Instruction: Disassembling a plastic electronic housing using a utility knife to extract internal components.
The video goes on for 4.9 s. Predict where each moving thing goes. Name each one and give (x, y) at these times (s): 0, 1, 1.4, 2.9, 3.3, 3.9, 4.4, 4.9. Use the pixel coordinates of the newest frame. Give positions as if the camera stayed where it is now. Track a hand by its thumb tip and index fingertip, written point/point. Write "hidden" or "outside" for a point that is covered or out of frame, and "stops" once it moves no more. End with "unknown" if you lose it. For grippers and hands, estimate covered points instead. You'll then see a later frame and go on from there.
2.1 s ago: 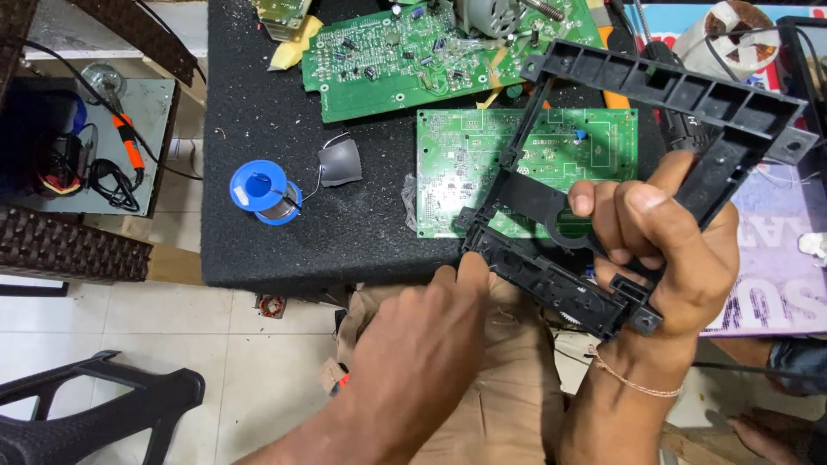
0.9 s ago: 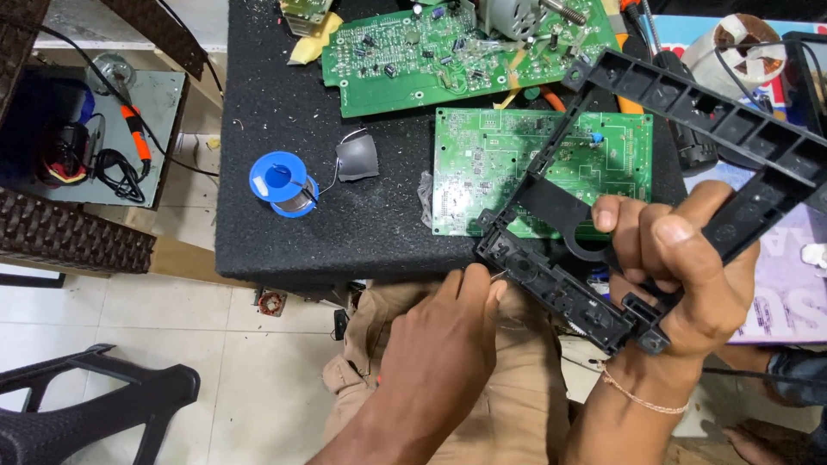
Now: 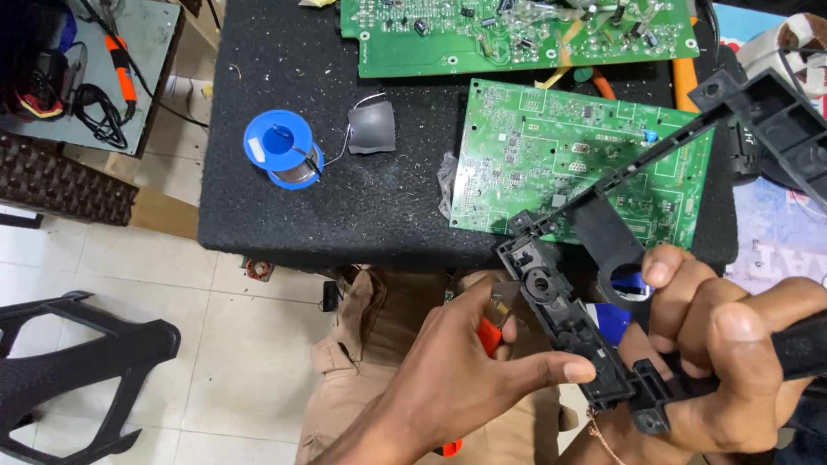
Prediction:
black plastic drive housing frame: (659, 252) (643, 246) (644, 245) (658, 225) (671, 219) (666, 221) (689, 225) (674, 228)
red utility knife: (486, 338) (481, 337) (493, 335) hidden hidden (469, 386) (476, 356) (504, 310)
left hand: (589, 366)/(502, 345) (573, 352)/(498, 334) (570, 358)/(500, 313) unknown
right hand: (721, 317)/(747, 332) (716, 308)/(755, 280) (720, 308)/(750, 292) (748, 221)/(730, 272) (764, 212)/(751, 257) (773, 217)/(745, 265) (758, 252)/(730, 296) (734, 274)/(712, 307)

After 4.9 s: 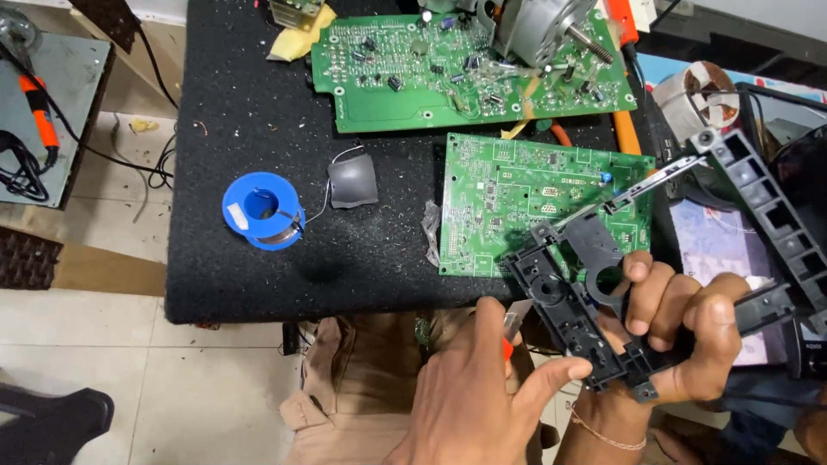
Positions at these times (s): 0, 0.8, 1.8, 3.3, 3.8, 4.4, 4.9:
red utility knife: (507, 351) (515, 349) (527, 317) (537, 305) (539, 320) (523, 378) (540, 321)
left hand: (585, 362)/(505, 349) (584, 349)/(499, 335) (590, 340)/(513, 337) (588, 335)/(520, 329) (598, 339)/(525, 336) (577, 348)/(548, 366) (551, 341)/(533, 333)
right hand: (711, 305)/(694, 334) (704, 298)/(690, 325) (704, 288)/(693, 322) (701, 295)/(686, 322) (710, 294)/(693, 344) (709, 278)/(691, 318) (710, 279)/(694, 318)

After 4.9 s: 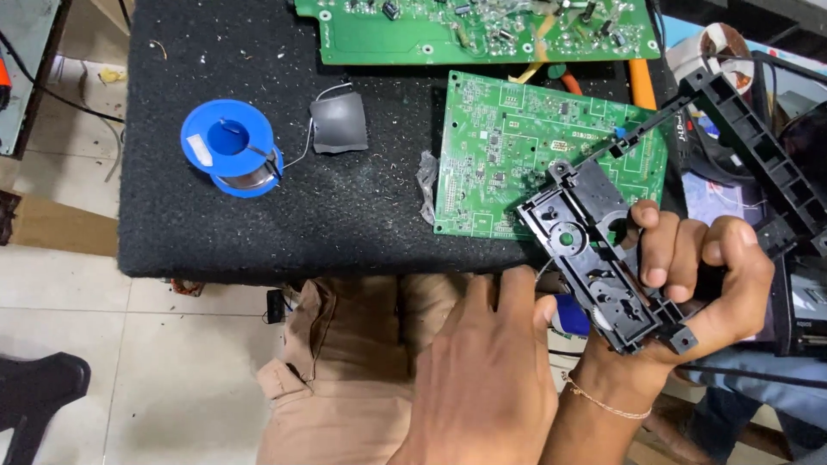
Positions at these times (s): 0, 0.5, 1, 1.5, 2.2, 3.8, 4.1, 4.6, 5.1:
black plastic drive housing frame: (659, 217) (659, 218) (660, 219) (673, 218) (686, 224) (723, 205) (719, 215) (710, 235) (699, 262)
red utility knife: (538, 284) (541, 279) (552, 275) (543, 276) (530, 278) (438, 386) (407, 394) (348, 408) (275, 427)
left hand: (550, 304)/(529, 298) (559, 304)/(533, 311) (544, 311)/(535, 314) (519, 307)/(521, 299) (548, 300)/(518, 313) (463, 362)/(455, 353) unknown
right hand: (731, 238)/(708, 282) (732, 238)/(707, 279) (729, 238)/(707, 283) (741, 239)/(718, 285) (750, 239)/(727, 286) (766, 210)/(767, 265) unknown

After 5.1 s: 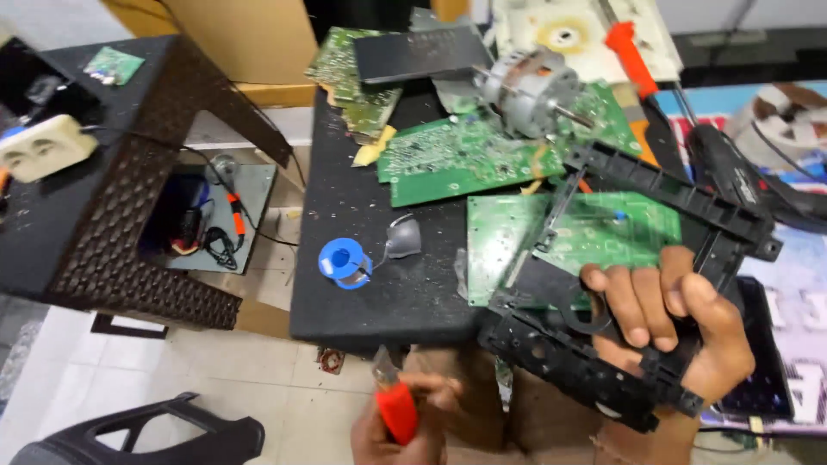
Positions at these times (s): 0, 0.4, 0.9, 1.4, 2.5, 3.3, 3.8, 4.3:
black plastic drive housing frame: (620, 284) (651, 297) (601, 258) (604, 236) (684, 204) (731, 217) (743, 215) (691, 225)
red utility knife: (397, 411) (472, 356) (468, 353) (486, 347) (559, 376) (557, 392) (558, 349) (558, 339)
left hand: (431, 417)/(444, 393) (519, 347)/(517, 318) (502, 318)/(509, 296) (513, 310)/(516, 307) (580, 349)/(595, 305) (612, 382)/(588, 393) (579, 337)/(574, 329) (574, 329)/(572, 323)
right hand: (686, 291)/(677, 321) (724, 283)/(719, 313) (739, 272)/(635, 210) (768, 286)/(628, 198) (748, 306)/(710, 203) (777, 337)/(769, 220) (708, 340)/(746, 251) (702, 333)/(703, 244)

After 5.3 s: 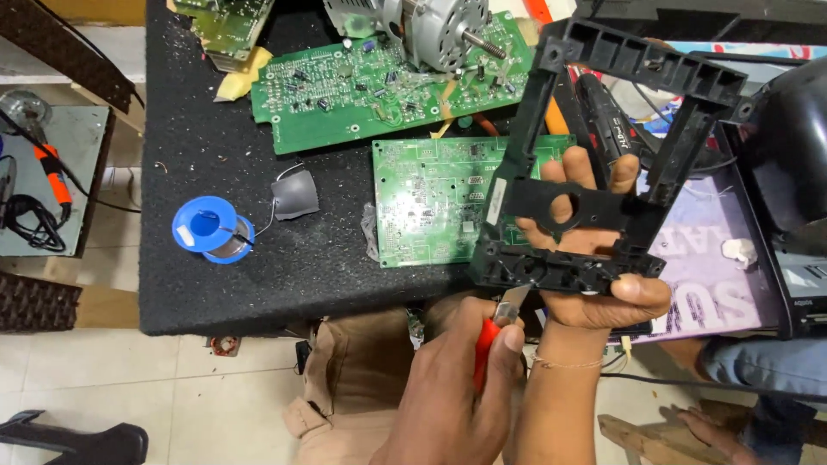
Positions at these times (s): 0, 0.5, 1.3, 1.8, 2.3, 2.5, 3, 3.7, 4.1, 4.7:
black plastic drive housing frame: (592, 174) (601, 172) (602, 160) (607, 156) (591, 177) (581, 181) (586, 157) (539, 194) (596, 199) (659, 220)
red utility knife: (486, 349) (502, 344) (483, 364) (472, 346) (455, 328) (453, 329) (471, 340) (513, 392) (490, 390) (484, 391)
left hand: (513, 331)/(507, 346) (528, 316)/(530, 343) (522, 335)/(515, 343) (508, 312)/(508, 316) (489, 285)/(484, 264) (486, 288)/(479, 267) (496, 297)/(490, 297) (569, 381)/(556, 345) (538, 373)/(516, 372) (540, 384)/(515, 382)
right hand: (617, 283)/(625, 164) (672, 269)/(630, 161) (695, 241)/(632, 160) (661, 241)/(634, 172) (681, 238)/(622, 163) (688, 240)/(609, 161) (682, 232)/(593, 129) (639, 222)/(546, 150) (673, 252)/(583, 157) (723, 340)/(617, 183)

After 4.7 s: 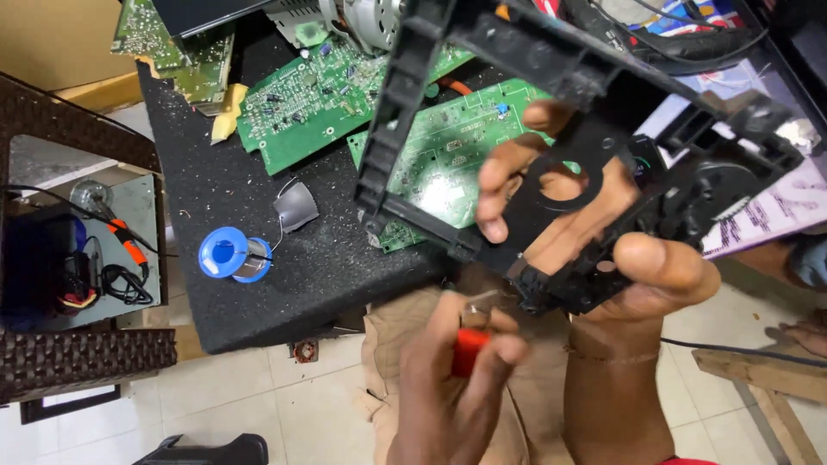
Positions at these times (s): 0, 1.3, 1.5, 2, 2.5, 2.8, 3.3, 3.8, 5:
black plastic drive housing frame: (562, 149) (530, 139) (550, 139) (548, 144) (545, 141) (553, 144) (611, 139) (569, 116) (558, 131)
red utility knife: (469, 351) (503, 351) (503, 348) (515, 342) (511, 342) (552, 363) (527, 355) (505, 304) (514, 243)
left hand: (512, 334)/(506, 337) (537, 320)/(509, 361) (542, 313)/(502, 354) (551, 308)/(531, 347) (548, 306)/(543, 329) (546, 310)/(574, 355) (555, 324)/(560, 342) (527, 269)/(519, 304) (529, 246)/(522, 264)
right hand: (634, 253)/(530, 121) (677, 180)/(504, 103) (693, 198)/(529, 97) (680, 211)/(525, 108) (710, 229)/(562, 96) (725, 255)/(532, 104) (645, 235)/(576, 86) (583, 221)/(618, 82) (571, 224)/(613, 137)

